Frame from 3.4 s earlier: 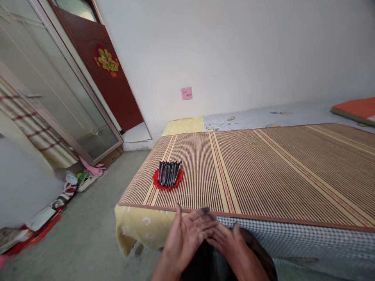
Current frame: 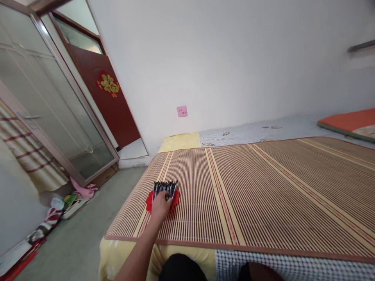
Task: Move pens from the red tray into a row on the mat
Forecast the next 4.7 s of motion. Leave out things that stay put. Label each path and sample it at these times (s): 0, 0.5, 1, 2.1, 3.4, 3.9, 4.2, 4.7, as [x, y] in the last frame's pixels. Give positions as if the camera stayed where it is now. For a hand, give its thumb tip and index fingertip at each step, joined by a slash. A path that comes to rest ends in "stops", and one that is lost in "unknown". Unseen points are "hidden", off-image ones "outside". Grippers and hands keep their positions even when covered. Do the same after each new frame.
black and clear pen: hidden [176, 184] [194, 183] [213, 199] [203, 199] [205, 201] [205, 201] [208, 204]
pen cap with black clip: hidden [177, 178] [193, 173] [226, 179] [213, 190] stops
left hand: [170, 199]/[169, 198] [176, 192]/[175, 194] [195, 185]/[194, 186] [215, 199]/[216, 202] [206, 198]/[202, 200] [209, 199]/[206, 201] [209, 200]/[206, 204] [209, 198]/[211, 204]

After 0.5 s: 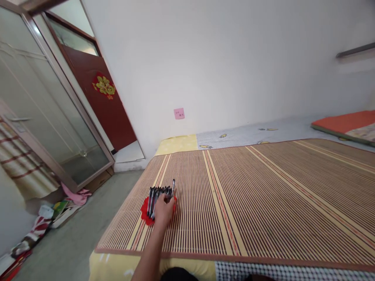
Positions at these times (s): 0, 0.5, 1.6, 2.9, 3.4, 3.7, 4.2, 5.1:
black and clear pen: [173, 190] [192, 188] [212, 205] [201, 205] [204, 207] [204, 207] [207, 211] [207, 210]
pen cap with black clip: [174, 183] [191, 178] [225, 184] [212, 196] stops
left hand: [174, 198]/[172, 200] [193, 191]/[192, 192] [214, 205]/[215, 208] [204, 204]/[200, 206] [208, 205]/[204, 207] [208, 206]/[205, 210] [208, 204]/[210, 210] [207, 203]/[207, 209]

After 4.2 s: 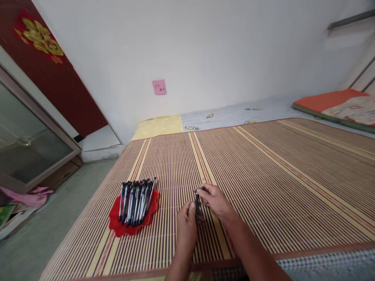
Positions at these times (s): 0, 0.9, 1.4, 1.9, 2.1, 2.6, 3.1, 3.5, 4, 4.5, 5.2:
black and clear pen: [197, 209] [198, 208] [200, 215] [208, 221] [196, 209] [196, 212] [196, 211] [192, 214] [197, 209] [204, 206] [209, 208]
pen cap with black clip: [205, 190] [205, 189] [206, 187] [238, 174] [232, 176] [214, 182] [214, 182] [209, 186] [213, 185] [209, 184] [211, 189]
pen refill with black tip: hidden hidden hidden [221, 183] [219, 187] [203, 194] [203, 193] [201, 199] [211, 199] [208, 199] hidden
left hand: [198, 201]/[200, 207] [197, 200]/[197, 205] [202, 203]/[200, 209] [211, 209]/[208, 219] [202, 201]/[199, 207] [202, 202]/[199, 206] [199, 200]/[199, 204] [195, 199]/[195, 202] [200, 199]/[198, 195] [204, 204]/[205, 196] [210, 205]/[208, 197]
right hand: [196, 189]/[196, 193] [196, 191]/[198, 194] [198, 187]/[200, 192] [229, 170]/[231, 174] [224, 172]/[227, 176] [207, 181]/[206, 183] [204, 180]/[205, 181] [199, 185]/[200, 188] [206, 184]/[206, 185] [204, 185]/[203, 183] [208, 193]/[205, 191]

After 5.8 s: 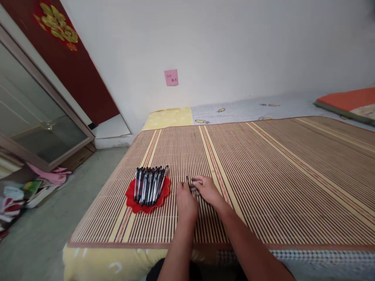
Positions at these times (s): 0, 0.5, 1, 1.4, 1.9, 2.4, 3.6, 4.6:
black and clear pen: [189, 186] [182, 184] [187, 186] [188, 187] [187, 187] [189, 194] [198, 199] [198, 199]
pen cap with black clip: [196, 180] [199, 173] [194, 167] [194, 168] [193, 174] [200, 185] hidden hidden
left hand: [191, 191]/[191, 185] [182, 192]/[184, 182] [187, 192]/[187, 182] [188, 190]/[186, 183] [186, 190]/[186, 182] [191, 197]/[192, 196] [159, 216]/[160, 214] [186, 192]/[193, 178]
right hand: [194, 183]/[190, 180] [195, 174]/[194, 172] [191, 170]/[189, 167] [191, 171]/[188, 169] [192, 178]/[187, 175] [197, 187]/[194, 187] [186, 236]/[185, 239] [211, 194]/[208, 197]

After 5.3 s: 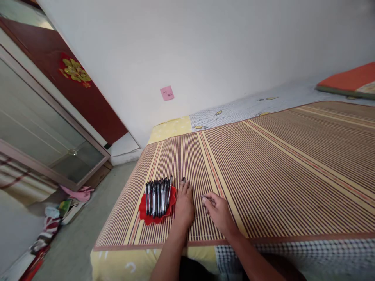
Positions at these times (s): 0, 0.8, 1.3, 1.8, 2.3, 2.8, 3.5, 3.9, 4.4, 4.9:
black and clear pen: hidden hidden hidden hidden hidden [167, 189] [201, 209] [209, 220] [202, 220] [202, 218]
pen cap with black clip: hidden hidden hidden hidden hidden hidden [202, 197] [214, 189] [213, 193] [213, 197]
left hand: [188, 196]/[192, 184] [215, 223]/[204, 199] [194, 204]/[188, 188] [168, 217]/[194, 204] [174, 206]/[172, 208] [165, 198]/[163, 199] [204, 212]/[201, 214] [212, 216]/[209, 219] [206, 213]/[203, 211] [207, 213]/[202, 219]
right hand: [203, 197]/[202, 200] [205, 198]/[190, 191] [202, 206]/[184, 201] [225, 188]/[197, 189] [208, 194]/[203, 195] [201, 199]/[198, 203] [200, 198]/[200, 204] [213, 187]/[213, 194] [205, 192]/[207, 200] [202, 197]/[205, 203]

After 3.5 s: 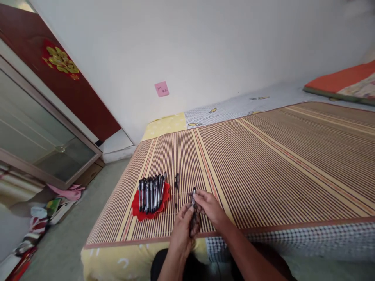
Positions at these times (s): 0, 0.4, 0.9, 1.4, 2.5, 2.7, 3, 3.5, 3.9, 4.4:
black and clear pen: [193, 205] [201, 215] [194, 215] [194, 212] [193, 219] [194, 216] [194, 220] [194, 225] [191, 210] [187, 202]
pen cap with black clip: [194, 193] [206, 185] [205, 189] [205, 192] [203, 193] [203, 193] [204, 192] [224, 182] [213, 186] [213, 185]
pen refill with black tip: hidden hidden hidden hidden hidden hidden hidden [211, 189] [201, 195] [203, 198]
left hand: [196, 207]/[193, 209] [203, 210]/[200, 214] [198, 208]/[195, 206] [199, 207]/[194, 214] [197, 205]/[197, 210] [198, 205]/[195, 211] [198, 206]/[197, 212] [197, 215]/[194, 225] [198, 205]/[192, 212] [192, 198]/[192, 200]
right hand: [193, 194]/[193, 200] [205, 183]/[205, 189] [197, 188]/[199, 195] [194, 193]/[197, 199] [195, 194]/[196, 199] [194, 194]/[196, 198] [195, 193]/[197, 197] [216, 177]/[218, 180] [205, 184]/[206, 186] [203, 184]/[204, 187]

